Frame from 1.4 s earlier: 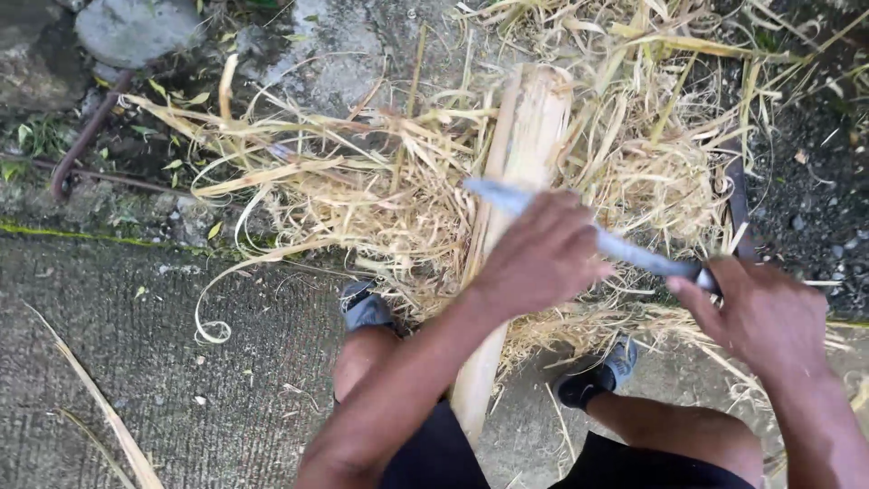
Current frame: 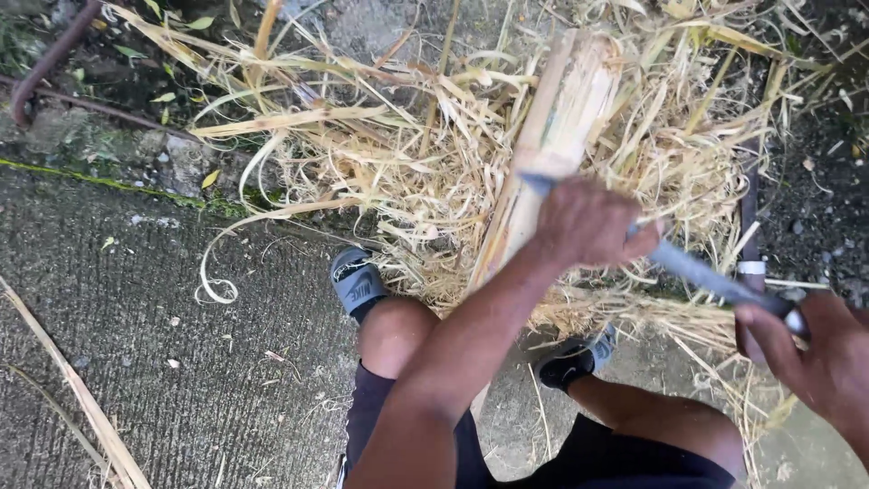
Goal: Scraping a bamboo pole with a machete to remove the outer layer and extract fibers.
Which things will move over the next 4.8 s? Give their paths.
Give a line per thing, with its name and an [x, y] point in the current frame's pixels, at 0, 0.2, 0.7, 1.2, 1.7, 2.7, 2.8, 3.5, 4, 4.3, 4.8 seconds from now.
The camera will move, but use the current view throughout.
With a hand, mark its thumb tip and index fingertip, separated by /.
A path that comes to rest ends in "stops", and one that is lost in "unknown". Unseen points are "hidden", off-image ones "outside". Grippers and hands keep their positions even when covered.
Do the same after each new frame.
machete with a steel blade and black handle: [693, 269] [697, 261] [696, 261] [693, 258] [713, 245] [722, 162] [722, 151] [723, 189] [664, 177] [573, 180] [595, 38]
left hand: [661, 209]/[614, 216] [666, 210]/[617, 224] [660, 216]/[618, 225] [660, 206]/[622, 215] [679, 199]/[636, 211] [688, 110]/[652, 128] [693, 100]/[657, 118] [696, 140]/[660, 162] [636, 111]/[634, 101] [481, 85]/[465, 103] outside
right hand: [743, 308]/[789, 326] [750, 308]/[796, 323] [754, 310]/[805, 339] [755, 302]/[811, 327] [775, 303]/[838, 339] [764, 215]/[824, 251] [766, 206]/[825, 244] [802, 249]/[858, 272] [713, 223]/[759, 249] [622, 230]/[657, 249] [654, 98]/[683, 123]

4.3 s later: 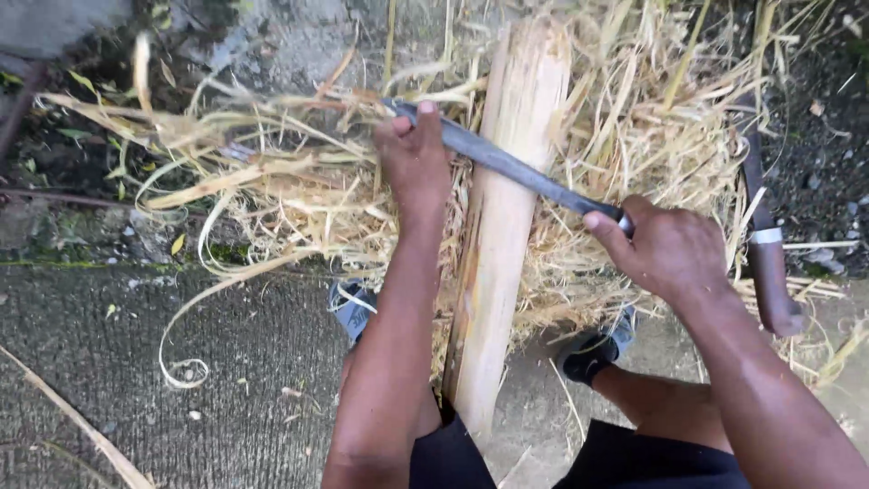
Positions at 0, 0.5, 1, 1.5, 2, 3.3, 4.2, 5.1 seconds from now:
machete with a steel blade and black handle: [532, 178] [524, 37] [519, 131] [531, 121] [540, 48] [545, 180] [542, 138] [556, 86]
left hand: [423, 103]/[414, 122] outside [430, 41]/[437, 70] [432, 32]/[444, 47] outside [456, 125]/[463, 142] [453, 49]/[455, 73] outside/[466, 25]
right hand: [590, 218]/[633, 230] [595, 83]/[635, 100] [574, 175]/[603, 199] [580, 158]/[596, 179] [596, 101]/[627, 132] [596, 215]/[622, 228] [595, 165]/[623, 177] [607, 130]/[637, 158]

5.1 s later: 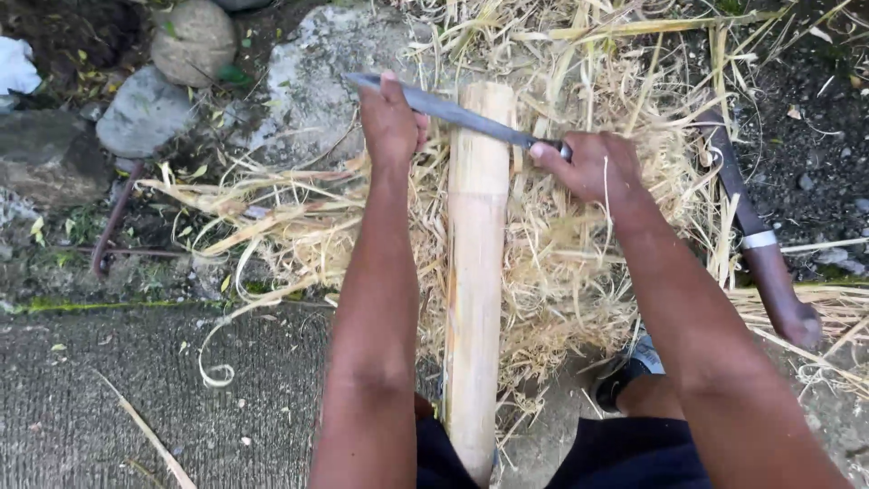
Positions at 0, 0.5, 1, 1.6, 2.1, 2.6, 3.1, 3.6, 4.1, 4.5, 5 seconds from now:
machete with a steel blade and black handle: [482, 124] [493, 210] [479, 219] [479, 95] [488, 210] [499, 274] [477, 211] [463, 213] [468, 216] [454, 182] [460, 118]
left hand: [386, 71]/[403, 93] [409, 170]/[417, 187] [393, 176]/[412, 188] [386, 36]/[395, 60] [396, 165]/[410, 179] [418, 226]/[427, 237] [385, 182]/[396, 190] [371, 177]/[383, 181] [376, 177]/[384, 186] [353, 139]/[367, 146] [361, 81]/[387, 102]
right hand: [533, 150]/[574, 169] [548, 237]/[580, 247] [537, 243]/[567, 254] [530, 127]/[567, 152] [539, 235]/[573, 248] [547, 307]/[578, 320] [524, 231]/[564, 239] [510, 228]/[549, 241] [511, 235]/[543, 234] [502, 199]/[547, 208] [505, 135]/[553, 152]

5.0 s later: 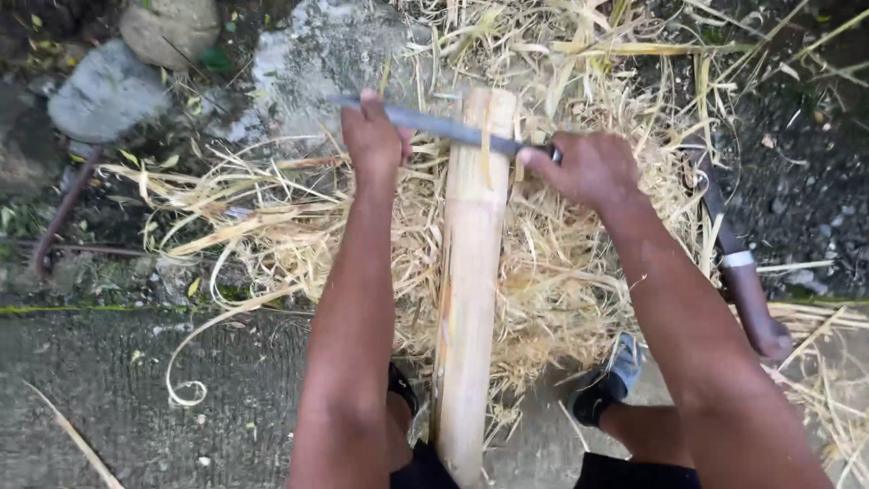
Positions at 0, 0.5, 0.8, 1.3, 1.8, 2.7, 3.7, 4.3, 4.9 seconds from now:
machete with a steel blade and black handle: [472, 136] [481, 151] [482, 221] [475, 159] [481, 179] [480, 72] [483, 126] [535, 227] [529, 188]
left hand: [368, 92]/[394, 114] [370, 108]/[381, 124] [395, 174]/[396, 187] [387, 100]/[395, 119] [386, 122]/[395, 138] outside/[378, 7] [389, 66]/[394, 82] [437, 200]/[433, 205] [428, 133]/[422, 127]
right hand: [520, 156]/[566, 175] [526, 174]/[571, 188] [532, 247]/[558, 258] [524, 196]/[559, 208] [519, 203]/[555, 219] [531, 107]/[560, 136] [531, 165]/[562, 187] [577, 248]/[628, 243] [574, 210]/[640, 219]

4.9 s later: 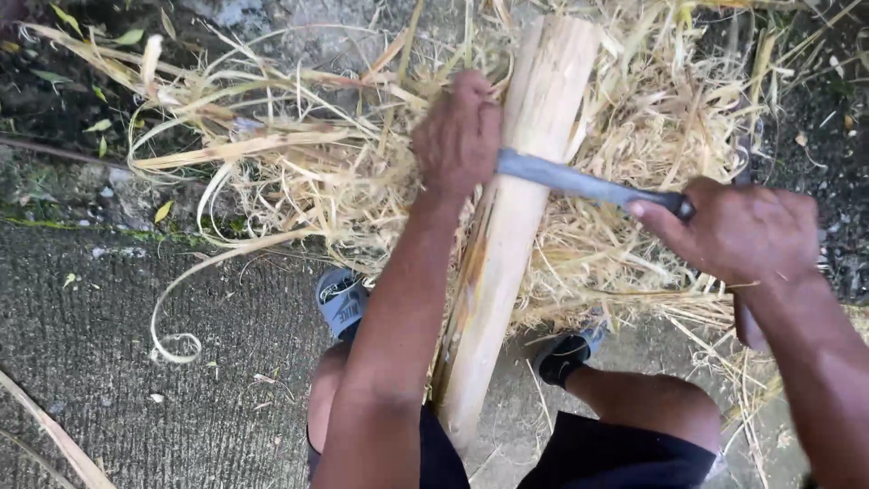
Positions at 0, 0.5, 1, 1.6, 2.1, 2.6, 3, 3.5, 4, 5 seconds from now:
machete with a steel blade and black handle: [591, 186] [580, 157] [554, 32] [555, 220] [543, 177] [552, 208] [561, 76] [563, 204] [547, 185] [530, 76]
left hand: [482, 98]/[474, 89] [476, 66]/[449, 20] outside [471, 144]/[465, 164] [459, 113]/[450, 126] [470, 120]/[455, 142] outside/[457, 18] [489, 125]/[477, 148] [467, 105]/[458, 123] [447, 3]/[432, 20]
right hand: [639, 220]/[702, 240] [641, 192]/[697, 207] [611, 71]/[667, 93] [593, 241]/[640, 261] [584, 204]/[643, 224] [590, 222]/[633, 243] [607, 106]/[664, 137] [608, 231]/[653, 257] [592, 205]/[644, 230] [572, 110]/[617, 135]

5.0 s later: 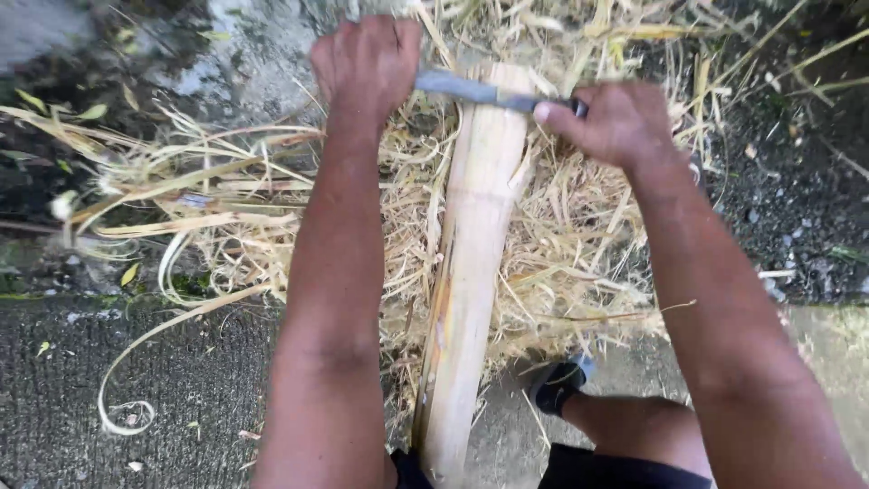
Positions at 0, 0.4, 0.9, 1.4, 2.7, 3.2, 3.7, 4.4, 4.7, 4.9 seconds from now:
machete with a steel blade and black handle: [492, 95] [510, 145] [511, 114] [540, 210] [512, 214] [525, 54] [532, 206] [496, 116] [513, 178] [525, 48]
left hand: [400, 30]/[388, 46] [422, 71]/[405, 99] [434, 16]/[417, 46] [453, 115]/[441, 130] [439, 128]/[423, 157] outside [459, 114]/[442, 141] [424, 31]/[405, 65] [441, 103]/[423, 126] outside
right hand: [536, 125]/[586, 145] [559, 173]/[612, 191] [554, 135]/[593, 161] [587, 245]/[636, 259] [550, 233]/[589, 247] [575, 91]/[621, 113] [570, 225]/[603, 248] [536, 140]/[578, 168] [553, 209]/[589, 225] [569, 88]/[620, 123]

